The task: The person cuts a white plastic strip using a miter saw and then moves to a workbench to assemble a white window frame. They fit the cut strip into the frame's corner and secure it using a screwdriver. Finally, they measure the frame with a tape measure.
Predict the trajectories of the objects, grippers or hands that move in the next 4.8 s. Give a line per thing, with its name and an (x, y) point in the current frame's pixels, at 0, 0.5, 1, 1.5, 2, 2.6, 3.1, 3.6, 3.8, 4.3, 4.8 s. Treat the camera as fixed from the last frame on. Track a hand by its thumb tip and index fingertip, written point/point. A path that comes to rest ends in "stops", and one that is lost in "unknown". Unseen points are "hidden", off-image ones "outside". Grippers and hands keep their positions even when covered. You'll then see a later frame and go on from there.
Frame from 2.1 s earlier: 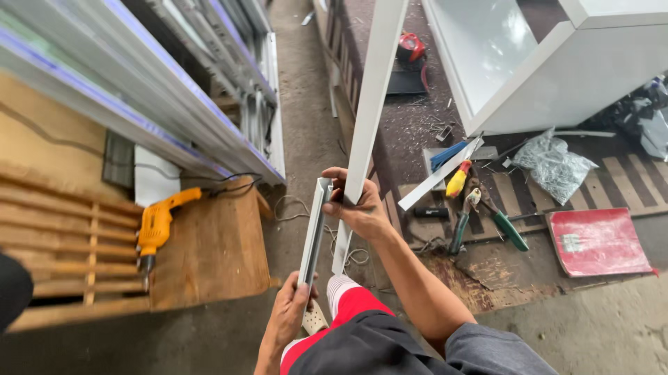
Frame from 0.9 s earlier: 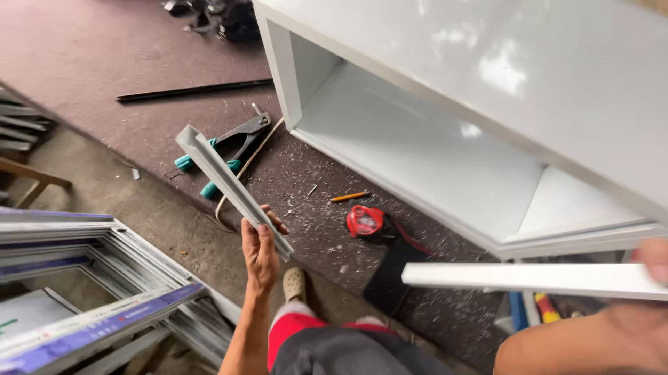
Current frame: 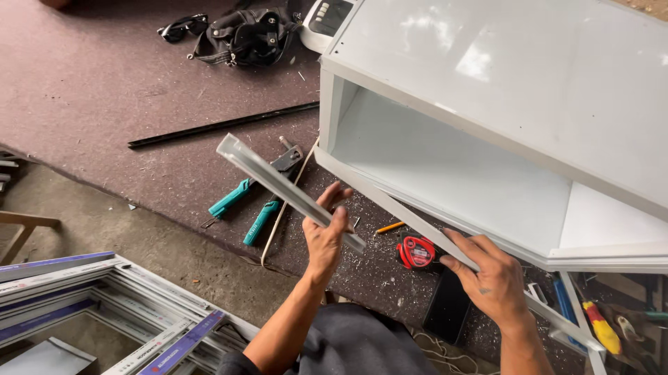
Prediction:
long white profile strip: (451, 248) (474, 196) (486, 178) (507, 178) (514, 169) (512, 162) (514, 159) (474, 151) (494, 149) (443, 134) (435, 129)
short white profile strip: (290, 193) (325, 183) (348, 168) (365, 162) (369, 152) (362, 143) (363, 137) (306, 109) (311, 114) (300, 93) (298, 89)
left hand: (343, 210)/(336, 187) (321, 158)/(328, 154) (342, 141)/(356, 142) (362, 133)/(360, 122) (366, 123)/(362, 106) (361, 120)/(359, 115) (360, 116)/(361, 121) (345, 113)/(352, 132) (375, 127)/(367, 134) (349, 109)/(355, 97) (349, 109)/(363, 96)
right hand: (439, 260)/(446, 230) (480, 197)/(496, 186) (580, 223)/(641, 238) (595, 224)/(656, 242) (608, 222)/(663, 239) (657, 245)/(659, 224) (666, 242)/outside (605, 211)/(605, 196) (481, 167)/(496, 164) (495, 159)/(507, 141) (475, 179)/(475, 164)

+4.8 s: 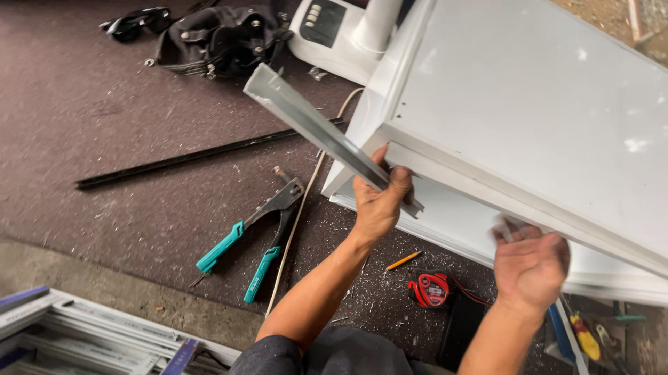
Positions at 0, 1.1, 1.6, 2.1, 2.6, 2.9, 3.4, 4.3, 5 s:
long white profile strip: (527, 214) (526, 200) (507, 196) (507, 191) (511, 196) (495, 194) stops
short white profile strip: (332, 141) (334, 171) (353, 161) (348, 150) (346, 129) (312, 157) (376, 199) (375, 177) (373, 165)
left hand: (404, 173)/(408, 148) (410, 172)/(412, 141) (419, 167)/(418, 137) (415, 164)/(422, 139) (391, 193)/(381, 167) (331, 199)/(329, 179) (363, 213)/(366, 188) (348, 198)/(352, 182) (379, 181)/(365, 146)
right hand: (542, 247)/(536, 227) (491, 172)/(498, 156) (468, 208)/(505, 159) (474, 197)/(507, 159) (472, 196)/(505, 160) (468, 206)/(517, 173) (355, 206)/(373, 184) (353, 187)/(370, 166) (370, 173)/(373, 170)

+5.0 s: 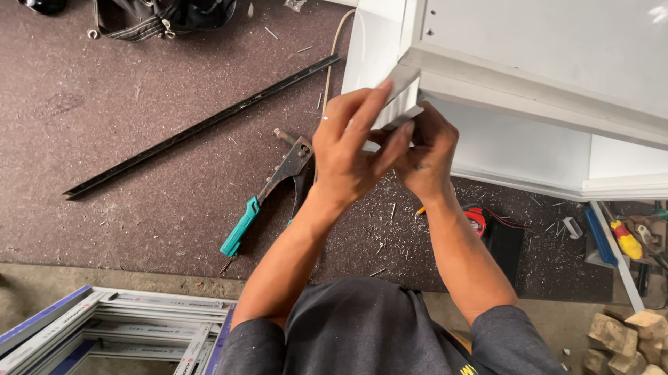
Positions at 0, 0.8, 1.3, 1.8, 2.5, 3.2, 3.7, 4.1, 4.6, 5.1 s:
long white profile strip: (553, 112) (526, 109) (551, 114) (547, 120) (539, 112) (551, 108) (564, 117) (558, 113) (550, 111) (544, 125)
short white profile strip: (397, 107) (411, 98) (406, 98) (406, 108) (411, 101) (410, 96) (402, 100) (393, 102) (401, 97) (398, 105)
left hand: (408, 128)/(386, 85) (408, 113)/(400, 85) (384, 118)/(389, 80) (438, 122)/(448, 40) (445, 107)/(447, 55) (442, 119)/(445, 53) (443, 115)/(438, 52) (400, 127)/(444, 44) (408, 116)/(436, 51) (418, 131)/(443, 45)
right hand: (393, 118)/(394, 113) (444, 139)/(451, 120) (409, 119)/(432, 90) (429, 125)/(432, 102) (427, 123)/(427, 102) (421, 114)/(421, 95) (411, 118)/(425, 88) (436, 125)/(440, 74) (437, 96)/(454, 49) (427, 130)/(435, 96)

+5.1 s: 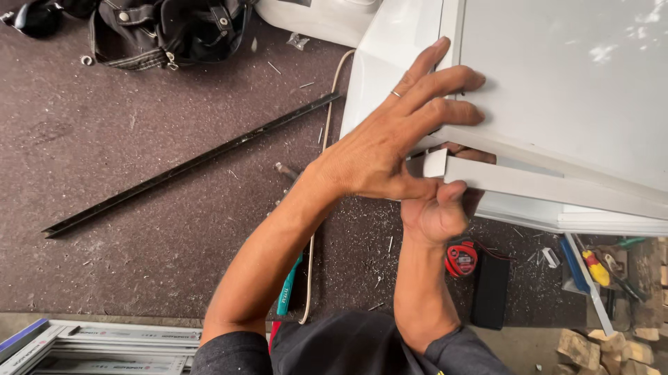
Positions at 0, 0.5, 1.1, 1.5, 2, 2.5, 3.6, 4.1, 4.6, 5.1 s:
long white profile strip: (564, 191) (586, 194) (590, 189) (580, 185) (558, 177) (553, 172) (549, 177) (504, 158) (521, 160) (585, 180)
short white profile strip: (428, 165) (426, 168) (426, 165) (425, 159) (427, 159) (430, 156) (398, 147) (391, 156) (385, 165) (378, 173)
left hand: (444, 188)/(479, 119) (449, 195)/(481, 119) (452, 197)/(477, 120) (451, 195)/(478, 122) (457, 188)/(477, 125) (458, 178)/(478, 123) (457, 164)/(463, 116) (458, 156)/(477, 114) (454, 161)/(478, 115) (450, 167)/(472, 109)
right hand: (459, 191)/(462, 157) (455, 195)/(458, 159) (448, 186)/(454, 156) (448, 182)/(454, 151) (448, 180)/(458, 150) (452, 173)/(459, 145) (346, 192)/(357, 178) (343, 199)/(348, 189) (349, 195)/(358, 178) (341, 196)/(355, 182)

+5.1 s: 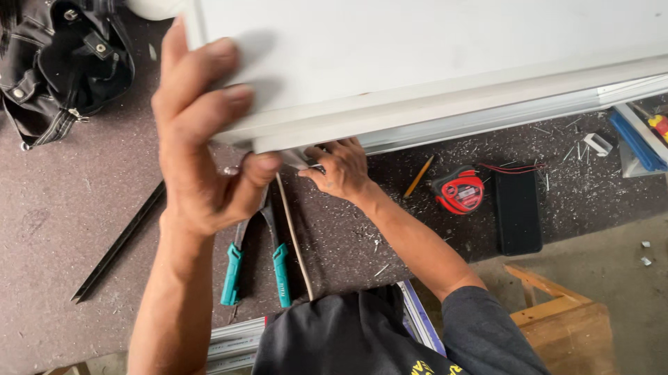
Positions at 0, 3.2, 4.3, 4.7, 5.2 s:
long white profile strip: (470, 104) (413, 141) (398, 138) (393, 141) (452, 135)
short white profile strip: (287, 156) (269, 221) hidden hidden (251, 212)
yellow and red screwdriver: (661, 126) (306, 216) (300, 221) (298, 242) (317, 320)
left hand: (288, 154)/(235, 86) (276, 158)/(248, 125) (283, 158)/(268, 138) (281, 153)/(244, 126) (282, 168)/(210, 118)
right hand: (298, 176)/(306, 155) (319, 244)/(313, 247) (312, 252)/(304, 254) (306, 253)/(299, 255) (333, 348)/(327, 372)

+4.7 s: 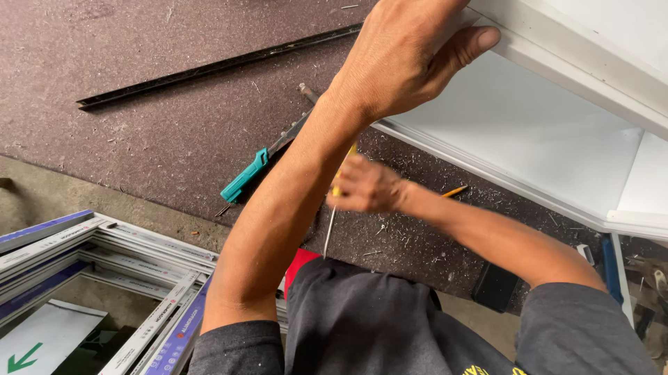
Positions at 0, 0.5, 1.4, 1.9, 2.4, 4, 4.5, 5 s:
long white profile strip: (584, 86) (641, 102) stops
short white profile strip: hidden (418, 80) (471, 37) stops
yellow and red screwdriver: (342, 175) (394, 212) (456, 158) (472, 126) (468, 121) hidden hidden hidden
left hand: (489, 43)/(480, 1) (463, 64)/outside (464, 67)/outside (462, 49)/outside (469, 53)/outside (435, 38)/(400, 60) (456, 45)/(452, 46) unknown
right hand: (340, 190)/(333, 188) (378, 253)/(376, 263) (423, 201)/(423, 212) (437, 175)/(439, 183) (428, 164)/(430, 165) unknown

